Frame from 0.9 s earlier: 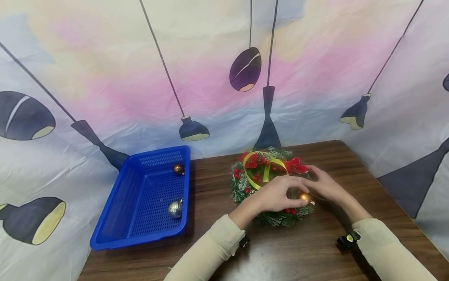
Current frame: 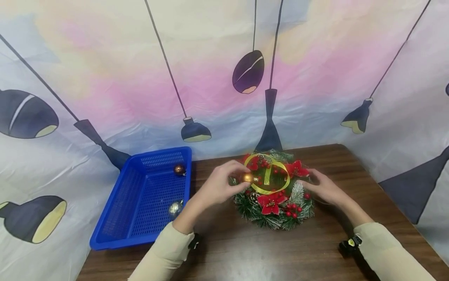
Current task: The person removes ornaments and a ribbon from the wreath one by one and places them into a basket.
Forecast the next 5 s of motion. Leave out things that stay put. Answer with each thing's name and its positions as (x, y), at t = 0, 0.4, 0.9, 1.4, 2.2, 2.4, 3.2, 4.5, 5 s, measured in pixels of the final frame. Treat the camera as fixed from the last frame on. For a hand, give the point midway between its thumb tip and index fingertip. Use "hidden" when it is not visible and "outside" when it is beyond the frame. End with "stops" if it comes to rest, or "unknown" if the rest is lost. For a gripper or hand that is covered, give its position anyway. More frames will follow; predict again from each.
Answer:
small gold ball ornament: (248, 179) (216, 171) (182, 172) (163, 186) (169, 195) (171, 195) (181, 189) stops
left hand: (245, 179) (212, 172) (177, 173) (157, 187) (163, 197) (164, 196) (169, 185) (251, 185) (251, 189)

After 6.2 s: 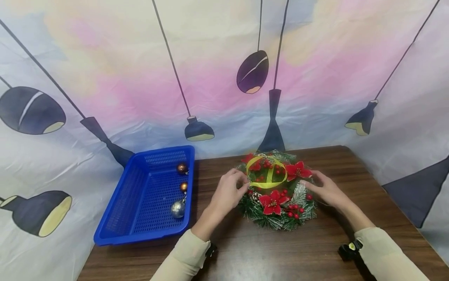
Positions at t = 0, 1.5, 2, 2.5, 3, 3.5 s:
yellow ribbon: (267, 174) (202, 154) (153, 140) (160, 162) (166, 168) (170, 180)
left hand: (244, 185) (173, 139) (122, 126) (131, 147) (142, 161) (144, 185)

